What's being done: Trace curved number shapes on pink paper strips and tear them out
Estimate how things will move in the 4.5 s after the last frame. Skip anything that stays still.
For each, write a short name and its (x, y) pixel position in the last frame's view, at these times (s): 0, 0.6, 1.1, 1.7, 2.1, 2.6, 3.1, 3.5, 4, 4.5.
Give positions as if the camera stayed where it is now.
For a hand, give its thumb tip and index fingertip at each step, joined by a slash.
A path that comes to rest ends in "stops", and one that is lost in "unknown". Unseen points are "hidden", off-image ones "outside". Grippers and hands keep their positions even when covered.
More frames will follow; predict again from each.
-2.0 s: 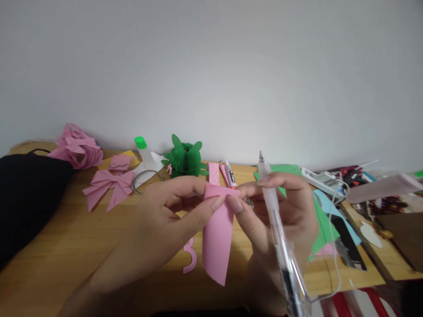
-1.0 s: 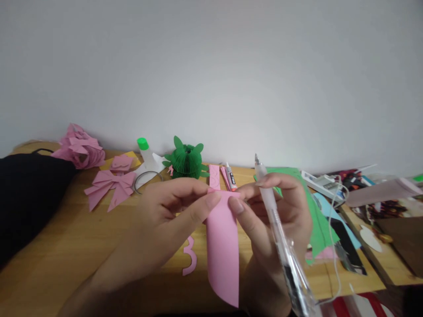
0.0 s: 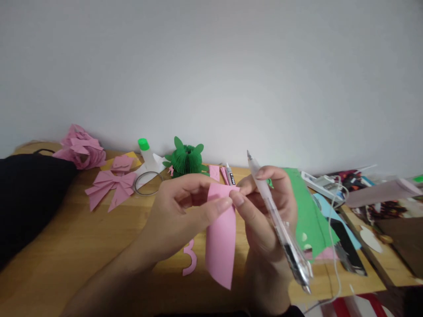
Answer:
pink paper strip: (221, 234) (225, 224) (247, 213) (248, 205) (248, 203) (232, 199) (215, 216) (215, 225) (207, 222) (207, 247)
clear white pen: (278, 222) (290, 228) (318, 224) (317, 225) (319, 228) (315, 222) (279, 198) (261, 202) (318, 188) (309, 217)
left hand: (228, 200)/(231, 199) (240, 200)/(239, 210) (238, 205)/(239, 212) (236, 197)/(237, 201) (237, 196)/(239, 198) (226, 191)/(227, 197) (216, 204)/(212, 205) (209, 210)/(206, 216) (203, 211)/(199, 213) (218, 226)/(209, 227)
right hand: (234, 194)/(259, 180) (244, 194)/(273, 181) (271, 187)/(304, 178) (276, 184)/(314, 179) (279, 185)/(324, 183) (267, 188)/(304, 178) (229, 205)/(246, 168) (218, 221)/(225, 180) (254, 201)/(265, 166) (242, 220)/(253, 187)

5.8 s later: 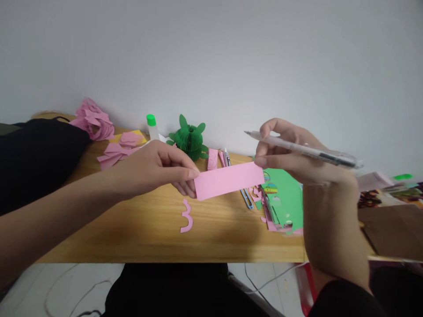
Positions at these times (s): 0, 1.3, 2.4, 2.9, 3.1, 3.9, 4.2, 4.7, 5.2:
pink paper strip: (229, 180) (217, 196) (217, 198) (210, 210) (210, 207) (208, 209) stops
clear white pen: (303, 150) (288, 196) (238, 229) (221, 230) (214, 228) stops
left hand: (201, 181)/(200, 184) (230, 184)/(228, 186) (214, 201)/(207, 206) (202, 215)/(208, 214) (204, 221)/(209, 215) (205, 222)/(209, 200) (204, 222)/(209, 201) (204, 215)/(209, 199) (196, 220)/(199, 212)
right hand: (250, 163)/(262, 141) (252, 187)/(273, 174) (220, 211)/(224, 211) (217, 221)/(214, 214) (212, 222)/(206, 214) stops

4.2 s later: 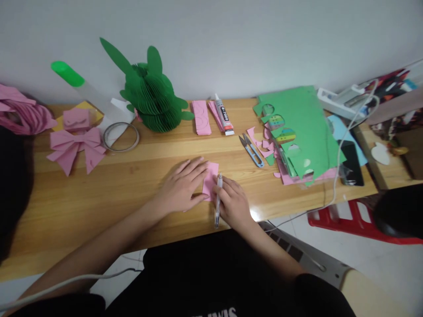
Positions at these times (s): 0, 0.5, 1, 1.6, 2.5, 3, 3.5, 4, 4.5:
pink paper strip: (210, 180) (210, 180) (211, 181) (210, 181) (210, 181) (211, 181) (211, 183) (212, 213) (213, 233)
clear white pen: (218, 200) (218, 200) (217, 200) (217, 200) (213, 223) (213, 223) (213, 225) (250, 224) (257, 233)
left hand: (208, 194)/(209, 170) (205, 188)/(208, 169) (197, 197)/(200, 185) (193, 225)/(203, 203) (196, 220)/(204, 192) (205, 201)/(206, 171) (204, 200)/(205, 170) (198, 239)/(205, 233) (204, 240)/(211, 234)
right hand: (215, 194)/(209, 189) (215, 193)/(208, 188) (216, 194)/(209, 189) (215, 196)/(209, 189) (207, 214)/(201, 213) (207, 213)/(201, 212) (208, 215)/(202, 215) (241, 209)/(242, 208) (244, 215)/(247, 209)

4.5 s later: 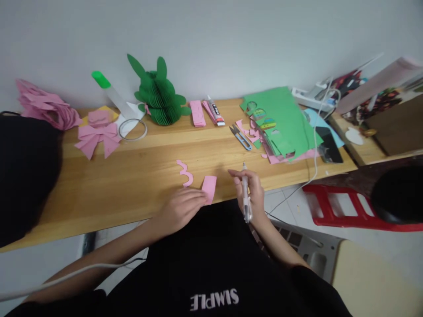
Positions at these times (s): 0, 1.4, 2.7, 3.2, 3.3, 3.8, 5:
pink paper strip: (208, 189) (197, 128) (204, 160) stops
clear white pen: (246, 192) (254, 151) (220, 168) (225, 172) (232, 170) (226, 170) (219, 174)
pink number 3 paper cutout: (185, 173) hidden (181, 182) (185, 150) (197, 151) (202, 156) (201, 157)
left hand: (202, 200)/(208, 199) (188, 119)/(190, 121) (178, 212)/(192, 202) (186, 170)/(196, 166) (196, 170)/(205, 170) (200, 167)/(198, 161) (198, 167)/(200, 158)
right hand: (234, 178)/(237, 175) (221, 149)/(233, 135) (210, 168)/(210, 160) (216, 165)/(219, 160) (215, 163)/(220, 160) (213, 165)/(219, 159) (212, 168)/(214, 162)

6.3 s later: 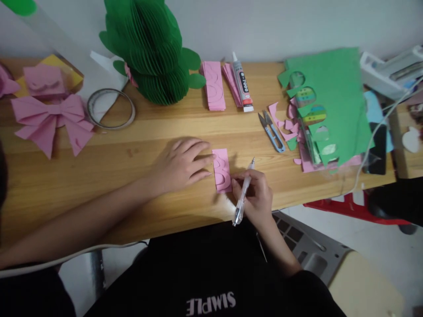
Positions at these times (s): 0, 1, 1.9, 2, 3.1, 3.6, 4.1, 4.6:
clear white pen: (243, 193) (231, 200) (227, 198) (228, 198) (253, 174) (250, 170) (247, 160) (247, 160)
left hand: (210, 172)/(213, 160) (210, 170)/(213, 160) (216, 191)/(221, 169) (216, 192)/(220, 169) (216, 192)/(217, 171) stops
right hand: (232, 184)/(240, 176) (223, 193)/(219, 188) (222, 186)/(219, 179) (221, 187)/(219, 179) (230, 166)/(226, 159) (227, 164)/(222, 154) (224, 158)/(217, 151) (223, 158)/(216, 151)

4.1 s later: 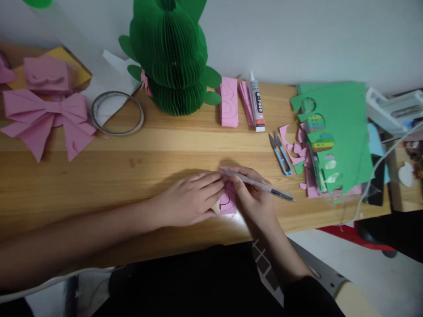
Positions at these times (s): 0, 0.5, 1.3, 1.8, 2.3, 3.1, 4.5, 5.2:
clear white pen: (258, 184) (257, 184) (264, 194) (267, 196) (268, 205) (270, 210) (266, 199) (259, 197)
right hand: (233, 178)/(226, 170) (232, 178)/(225, 170) (239, 185)/(234, 179) (240, 187)/(236, 180) (242, 192)/(238, 185) (239, 200)/(236, 193) (237, 189)/(233, 184) (231, 187)/(227, 181)

